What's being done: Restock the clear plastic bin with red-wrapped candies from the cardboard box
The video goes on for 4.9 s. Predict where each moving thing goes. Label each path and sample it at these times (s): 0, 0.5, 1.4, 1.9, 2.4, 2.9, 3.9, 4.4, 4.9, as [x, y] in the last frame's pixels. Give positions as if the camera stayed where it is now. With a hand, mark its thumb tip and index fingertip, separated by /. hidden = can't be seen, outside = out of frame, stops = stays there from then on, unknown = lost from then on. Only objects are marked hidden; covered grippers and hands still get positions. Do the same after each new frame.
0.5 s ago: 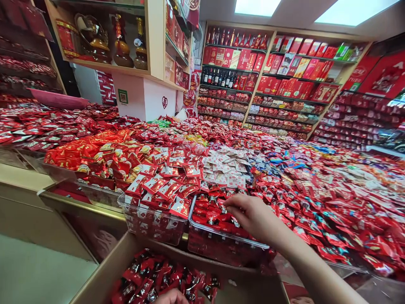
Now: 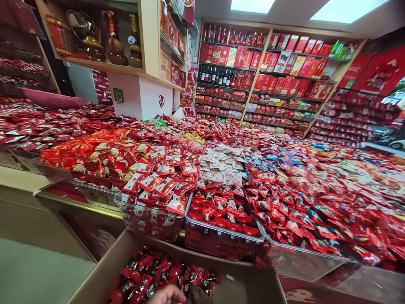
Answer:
red-wrapped candy: hidden hidden [181, 289] [182, 293] [196, 279] [246, 225] [226, 207] [220, 201] hidden
right hand: outside/[182, 300] [178, 298]/[181, 295] [185, 290]/[189, 286] outside/[187, 287] [203, 287]/[201, 269] [248, 235]/[245, 220] [234, 204]/[227, 200] [224, 207]/[220, 206] [224, 201]/[219, 200]

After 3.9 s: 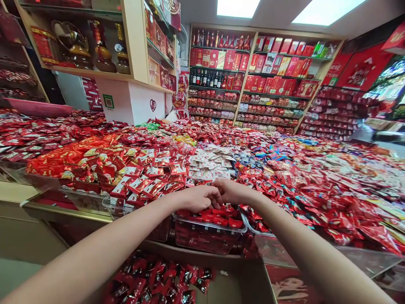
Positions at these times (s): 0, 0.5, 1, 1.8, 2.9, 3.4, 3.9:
left hand: [206, 203]/[222, 207] [198, 199]/[201, 203] [197, 197]/[200, 200] [207, 197]/[207, 193] outside [177, 286]/[184, 289] [187, 303]/[197, 270]
right hand: [220, 201]/[213, 197] [210, 205]/[207, 204] [212, 199]/[207, 198] [219, 197]/[217, 198] unknown

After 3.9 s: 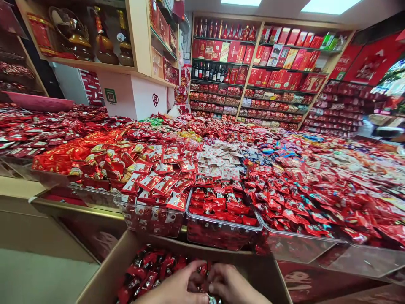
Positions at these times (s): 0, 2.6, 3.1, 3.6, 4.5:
red-wrapped candy: hidden hidden hidden [212, 284] [212, 268]
right hand: [208, 283]/[207, 281] [211, 239]/[208, 242] unknown

